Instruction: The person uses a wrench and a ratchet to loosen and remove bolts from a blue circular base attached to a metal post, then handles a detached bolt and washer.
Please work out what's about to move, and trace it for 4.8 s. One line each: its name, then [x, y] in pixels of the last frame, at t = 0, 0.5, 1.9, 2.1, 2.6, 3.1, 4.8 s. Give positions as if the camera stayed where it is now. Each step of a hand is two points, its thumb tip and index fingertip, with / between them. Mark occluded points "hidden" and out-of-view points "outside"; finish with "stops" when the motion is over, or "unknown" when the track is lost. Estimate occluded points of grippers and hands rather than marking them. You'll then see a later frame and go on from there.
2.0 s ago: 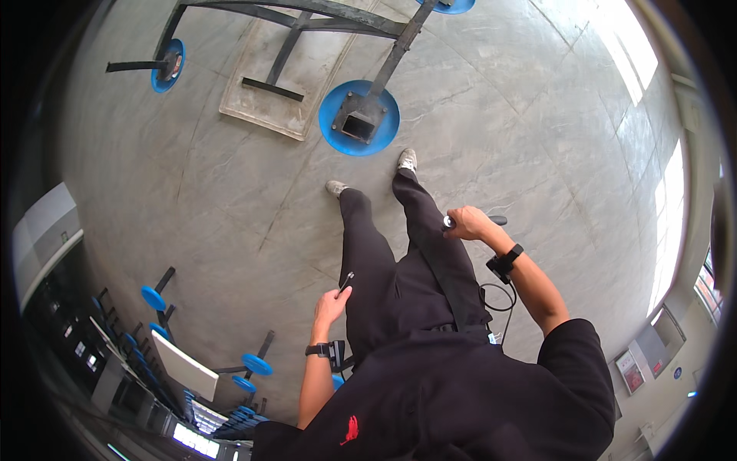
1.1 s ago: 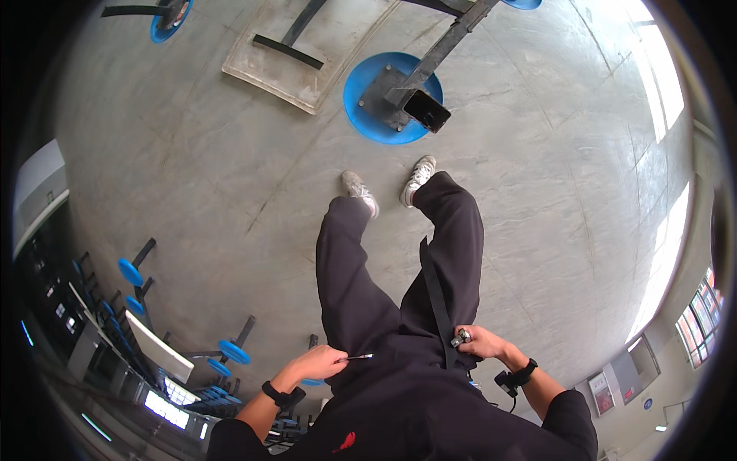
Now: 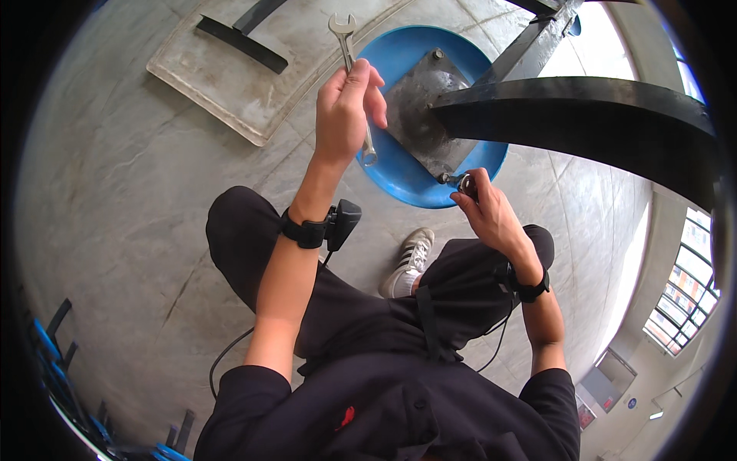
silver combination wrench: [355, 86] [368, 68] [380, 63] [375, 55] [385, 59] [375, 65] [418, 221]
ratchet with black handle: [470, 194] [472, 213] [470, 188] [484, 171] [478, 183] [483, 156] [480, 186]
left hand: [358, 56]/[379, 82] [382, 69]/[394, 93] [392, 71]/[397, 93] [385, 71]/[393, 93] [394, 75]/[400, 97] [380, 74]/[386, 94] [435, 203]/[431, 226]
right hand: [456, 191]/[470, 179] [447, 188]/[465, 185] [452, 192]/[465, 175] [441, 199]/[461, 176] [451, 189]/[463, 174] [445, 169]/[453, 155] [464, 201]/[483, 189]

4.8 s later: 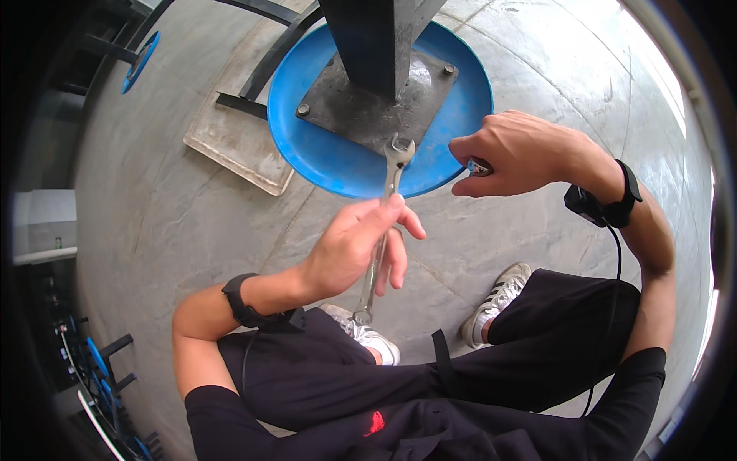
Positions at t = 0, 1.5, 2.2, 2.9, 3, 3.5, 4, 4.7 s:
silver combination wrench: [382, 228] [470, 177] [445, 279] [436, 266] [435, 263] [456, 214] [447, 161] [451, 158]
ratchet with black handle: [480, 168] [507, 227] [441, 251] [406, 294] [411, 295] [389, 288] [374, 266] [372, 264]
left hand: [392, 196]/[415, 237] [452, 159]/[491, 187] [449, 264]/[452, 286] [442, 261]/[443, 279] [443, 259]/[446, 276] [422, 289]/[437, 279] [400, 259]/[406, 254] [397, 251]/[403, 249]
right hand: [463, 194]/[490, 173] [520, 203]/[496, 226] [449, 217]/[436, 219] [437, 269]/[438, 258] [438, 260]/[443, 251] [455, 233]/[447, 230] [442, 172]/[447, 156] [447, 166]/[450, 156]

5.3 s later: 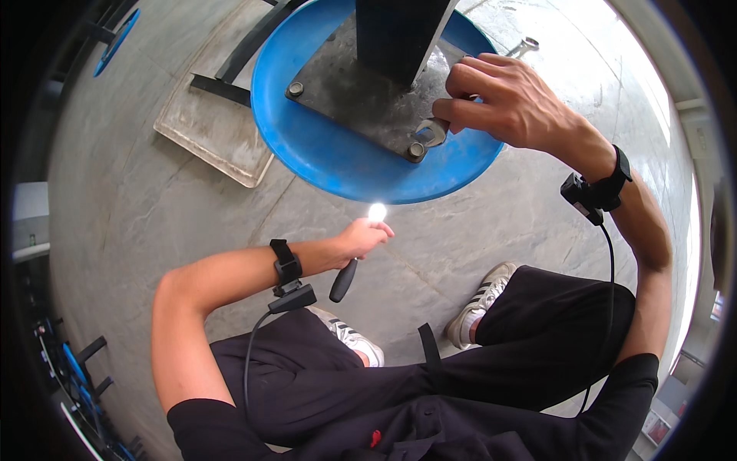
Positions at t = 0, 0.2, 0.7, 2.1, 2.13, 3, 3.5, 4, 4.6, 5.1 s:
silver combination wrench: [472, 95] [463, 143] [458, 155] [461, 151] [461, 150] [462, 149] [454, 97] [482, 113] [501, 123] [481, 155]
ratchet with black handle: [357, 252] [351, 254] [350, 249] [344, 250] stops
left hand: [385, 241]/[389, 239] [379, 241]/[383, 239] [377, 236]/[382, 236] [373, 237]/[378, 237] [373, 237]/[378, 237] [372, 235]/[375, 235] stops
right hand: [448, 132]/[433, 117] [453, 161]/[435, 131] [449, 162]/[449, 148] [456, 166]/[453, 143] [456, 165]/[452, 143] [453, 162]/[445, 141] [454, 120]/[425, 118] [501, 119]/[472, 102] [525, 128]/[526, 132] [507, 155]/[498, 150]

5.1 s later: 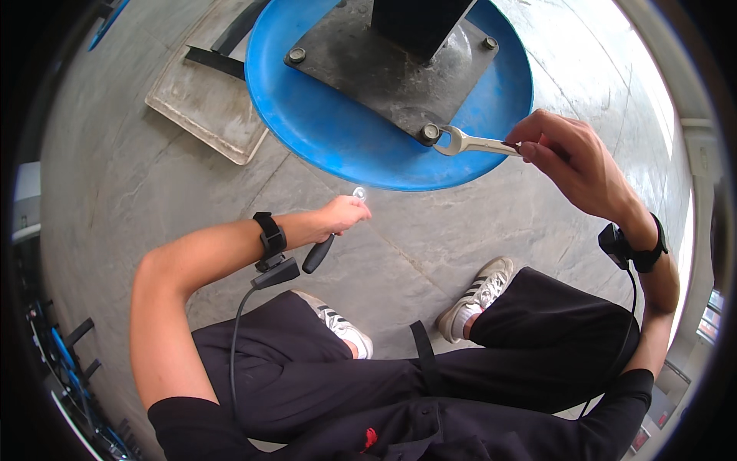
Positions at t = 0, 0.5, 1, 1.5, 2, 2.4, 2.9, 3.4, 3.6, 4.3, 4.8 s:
silver combination wrench: [497, 146] [487, 134] [479, 98] [488, 156] [486, 130] [465, 102] [503, 109] [490, 159] [492, 158] [480, 124] [496, 164]
ratchet with black handle: [334, 229] [331, 230] [332, 230] [331, 227] [328, 225] [327, 230] [330, 214] [325, 207] [325, 202] [320, 200] [317, 202]
left hand: [365, 217]/[369, 220] [365, 214]/[367, 219] [363, 216]/[366, 220] [365, 213]/[367, 217] [360, 214]/[362, 217] [354, 217]/[357, 216] [344, 208]/[334, 191] [336, 212]/[338, 196] [331, 207]/[335, 194] [329, 208]/[330, 196] [329, 207]/[329, 196]
right hand: [525, 149]/[515, 143] [501, 138]/[499, 123] [493, 101]/[470, 89] [506, 173]/[477, 150] [500, 123]/[468, 111] [518, 67]/[478, 54] [523, 130]/[496, 105] [507, 170]/[480, 153] [506, 169]/[480, 155] [494, 123]/[464, 116] [501, 179]/[495, 158]

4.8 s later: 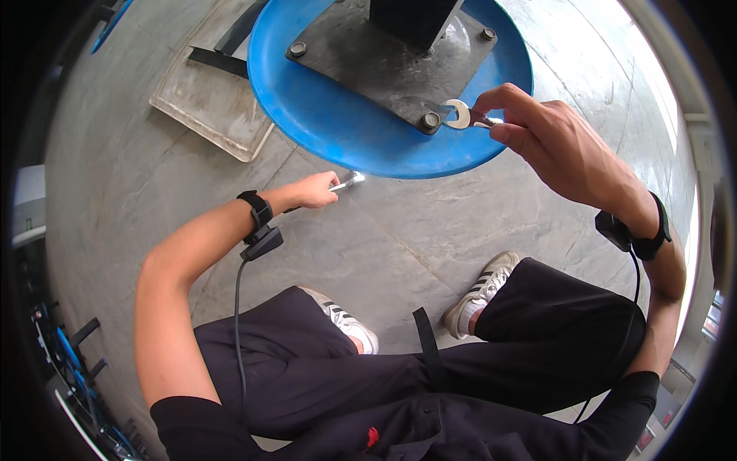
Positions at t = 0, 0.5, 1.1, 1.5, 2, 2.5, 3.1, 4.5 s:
silver combination wrench: [489, 121] [487, 120] [459, 81] [488, 121] [477, 122] [476, 120] [445, 63] [436, 70]
right hand: [495, 135]/[488, 116] [483, 131]/[478, 115] [473, 83]/[445, 82] [484, 134]/[462, 109] [485, 135]/[472, 120] [481, 130]/[465, 114] [453, 78]/[422, 72] [454, 79]/[416, 72]

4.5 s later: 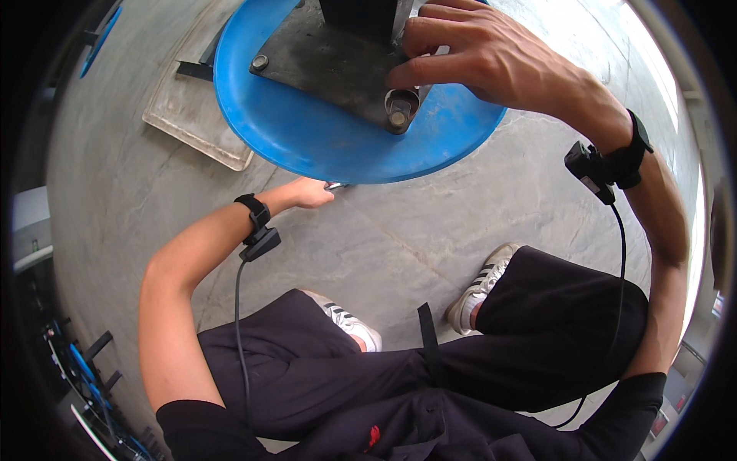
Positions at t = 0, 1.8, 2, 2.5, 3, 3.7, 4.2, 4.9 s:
silver combination wrench: [415, 71] [459, 102] [467, 115] [472, 66] [468, 83] [456, 114] [424, 73] [459, 114]
right hand: [435, 78]/[394, 77] [456, 115]/[426, 88] [460, 119]/[430, 94] [446, 81]/[401, 83] [456, 86]/[416, 73] [449, 114]/[418, 94] [432, 82]/[383, 84] [447, 121]/[411, 88]

